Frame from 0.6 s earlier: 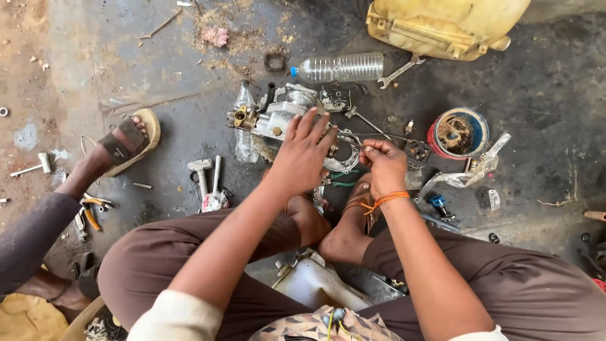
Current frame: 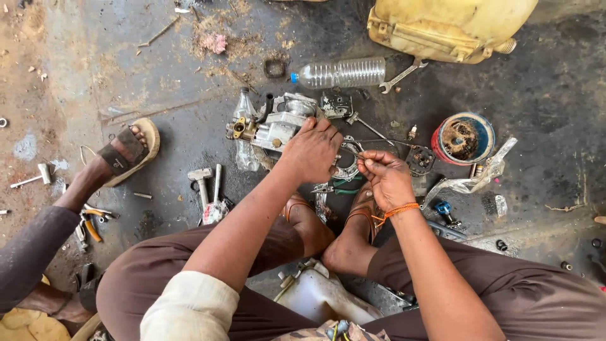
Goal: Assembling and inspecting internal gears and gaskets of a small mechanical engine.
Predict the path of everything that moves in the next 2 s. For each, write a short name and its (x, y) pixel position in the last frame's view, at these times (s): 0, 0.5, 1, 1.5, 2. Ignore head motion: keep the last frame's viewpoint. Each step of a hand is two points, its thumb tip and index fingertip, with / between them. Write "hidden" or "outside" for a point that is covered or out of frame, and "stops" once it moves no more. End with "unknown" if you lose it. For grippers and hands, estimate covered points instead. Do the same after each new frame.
right hand: (368, 160)/(367, 154) (366, 146)/(363, 155) (363, 151)/(361, 149) (360, 150)/(358, 154) (348, 143)/(347, 159)

